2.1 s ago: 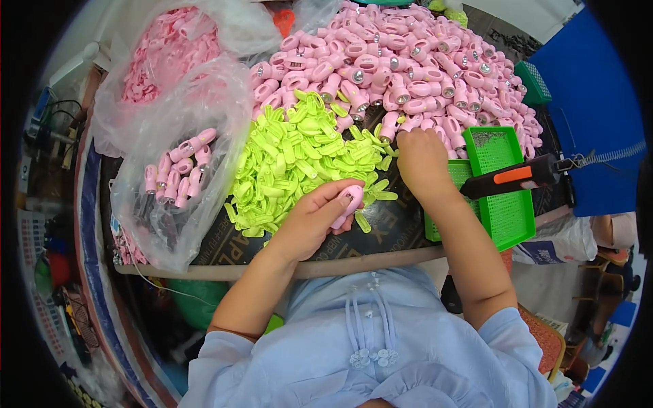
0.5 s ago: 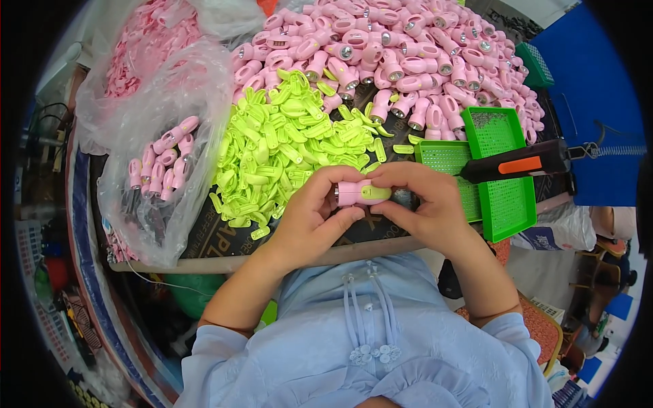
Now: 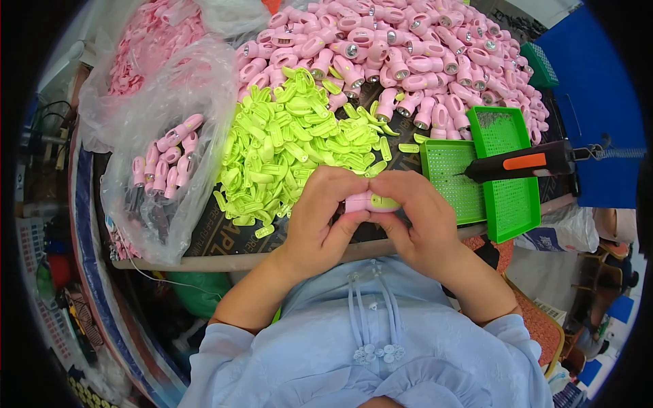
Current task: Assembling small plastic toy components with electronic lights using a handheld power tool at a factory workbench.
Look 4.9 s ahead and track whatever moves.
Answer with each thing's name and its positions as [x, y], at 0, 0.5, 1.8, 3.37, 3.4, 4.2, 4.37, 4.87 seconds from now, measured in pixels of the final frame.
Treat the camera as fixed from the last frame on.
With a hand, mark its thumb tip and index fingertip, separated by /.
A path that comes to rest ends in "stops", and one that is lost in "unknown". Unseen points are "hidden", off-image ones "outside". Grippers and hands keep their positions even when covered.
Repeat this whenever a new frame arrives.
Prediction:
pink toy flashlight: [369, 202] [367, 192] [365, 183] [342, 154] [343, 158] [361, 185] [358, 175] [372, 177]
lime green battery cover: [384, 202] [381, 201] [354, 184] [337, 158] [341, 159] [349, 188] [345, 178] [364, 187]
left hand: [362, 211]/[364, 183] [358, 195]/[359, 161] [357, 195]/[359, 167] [326, 158]/[331, 136] [334, 164]/[336, 140] [356, 198]/[355, 167] [354, 190]/[352, 160] [370, 197]/[364, 153]
right hand: [376, 213]/[377, 184] [364, 215]/[379, 185] [379, 195]/[373, 167] [350, 159]/[340, 136] [353, 164]/[342, 140] [368, 191]/[364, 169] [367, 184]/[362, 160] [383, 192]/[386, 158]

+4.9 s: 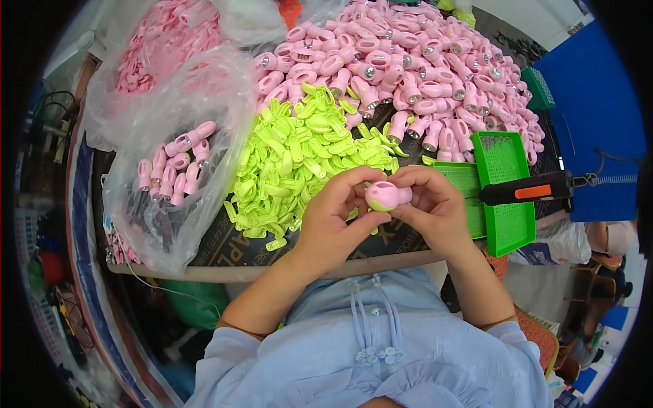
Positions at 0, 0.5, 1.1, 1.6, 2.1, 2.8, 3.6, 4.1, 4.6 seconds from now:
pink toy flashlight: [387, 196] [377, 203] [366, 204] [366, 186] [377, 186] [382, 179] [391, 195] [386, 196] [372, 180]
lime green battery cover: [379, 205] [393, 195] [392, 198] [391, 200] [396, 196] [404, 188] hidden hidden [375, 207]
left hand: [385, 215]/[381, 174] [384, 216]/[381, 185] [379, 219]/[385, 181] [350, 175]/[358, 161] [375, 205]/[373, 174] [375, 187]/[376, 169] [390, 207]/[387, 185] [378, 196]/[380, 189] [364, 183]/[364, 177]
right hand: [395, 210]/[400, 179] [392, 215]/[391, 183] [389, 204]/[383, 191] [401, 190]/[387, 179] [388, 196]/[388, 176] [391, 193]/[398, 170] [406, 159]/[398, 183] [413, 165]/[395, 181] [383, 181]/[379, 174]

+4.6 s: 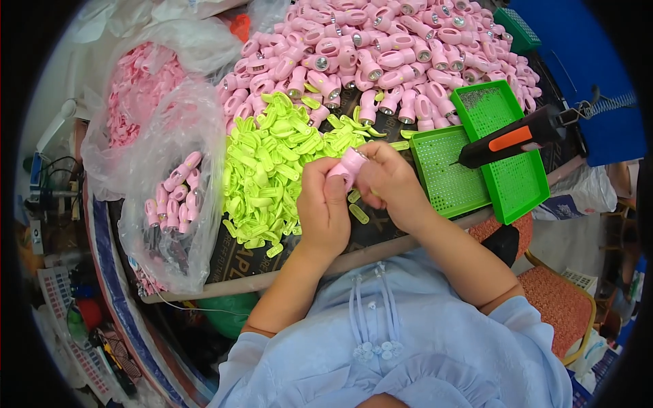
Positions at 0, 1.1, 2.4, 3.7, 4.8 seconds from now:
pink toy flashlight: [346, 169] [366, 173] [356, 167] [386, 183] [386, 186]
lime green battery cover: [354, 196] hidden [386, 188] hidden hidden
left hand: [337, 175]/[340, 167] [342, 184]/[357, 161] [337, 165]/[360, 148] [367, 176]/[388, 162] [366, 179]/[380, 165]
right hand: [355, 168]/[353, 161] [358, 192]/[351, 176] [351, 192]/[362, 162] [382, 201]/[388, 163] [386, 202]/[391, 163]

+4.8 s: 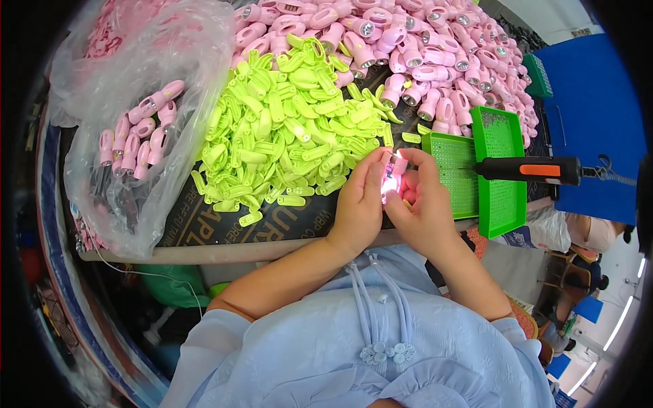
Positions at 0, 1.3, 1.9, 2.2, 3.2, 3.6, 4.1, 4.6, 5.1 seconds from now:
pink toy flashlight: [392, 175] [378, 183] [385, 177] [382, 180] [392, 182] [387, 179] [383, 179] [391, 179] [383, 175]
left hand: [375, 163]/[387, 152] [377, 190]/[381, 167] [379, 182]/[386, 168] [374, 187]/[381, 169] [384, 185]/[396, 173] [394, 186]/[395, 177] [397, 183]/[396, 176] [392, 184]/[401, 172] [396, 171]/[394, 165]
right hand: [390, 192]/[405, 153] [402, 190]/[409, 175] [410, 180]/[408, 175] [417, 182]/[412, 179] [418, 185]/[412, 186] [421, 186]/[417, 181] [409, 192]/[415, 185] [417, 183]/[413, 188] [406, 184]/[407, 183]

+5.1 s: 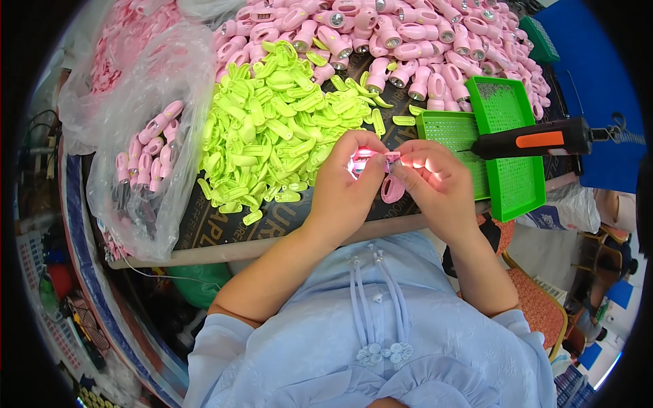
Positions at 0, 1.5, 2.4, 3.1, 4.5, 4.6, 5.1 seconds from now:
pink toy flashlight: [371, 162] [371, 155] [340, 145] [332, 151] [346, 164] [345, 164] [342, 148]
left hand: [384, 156]/[382, 150] [382, 162]/[380, 146] [353, 146]/[354, 132] [346, 151]/[345, 140] [346, 149]/[362, 148] [345, 148]/[361, 147] [340, 142]/[356, 139]
right hand: [397, 169]/[400, 168] [395, 161]/[394, 160] [385, 159]/[383, 153] [370, 179]/[370, 177] [367, 172]/[367, 166] [366, 172]/[368, 167] [374, 162]/[368, 152]

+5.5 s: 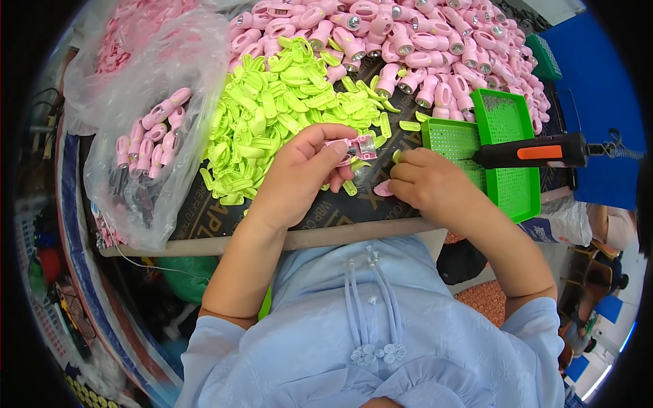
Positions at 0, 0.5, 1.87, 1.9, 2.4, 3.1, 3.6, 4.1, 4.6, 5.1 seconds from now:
pink toy flashlight: [350, 150] [343, 148] [355, 154] [355, 154] [354, 154] [357, 147] [356, 149] [360, 146] [426, 134] [445, 150]
pink flashlight shell half: [385, 189] [381, 198] [352, 148] [352, 148] [350, 148] [352, 142] [351, 143] [355, 141] [425, 129] [451, 147]
left hand: [342, 143]/[354, 137] [331, 143]/[343, 135] [352, 180]/[351, 128] [353, 180]/[351, 128] [352, 175]/[354, 124] [326, 145]/[348, 119] [326, 144]/[350, 122] [324, 143]/[348, 120] [390, 208]/[410, 187] [354, 177]/[378, 164]
right hand: [407, 193]/[398, 188] [389, 189]/[381, 183] [377, 167]/[372, 135] [376, 169]/[371, 137] [375, 172]/[367, 139] [375, 170]/[369, 134] [369, 176]/[360, 132] [371, 166]/[365, 129] [428, 154]/[436, 118] [444, 171]/[456, 137]

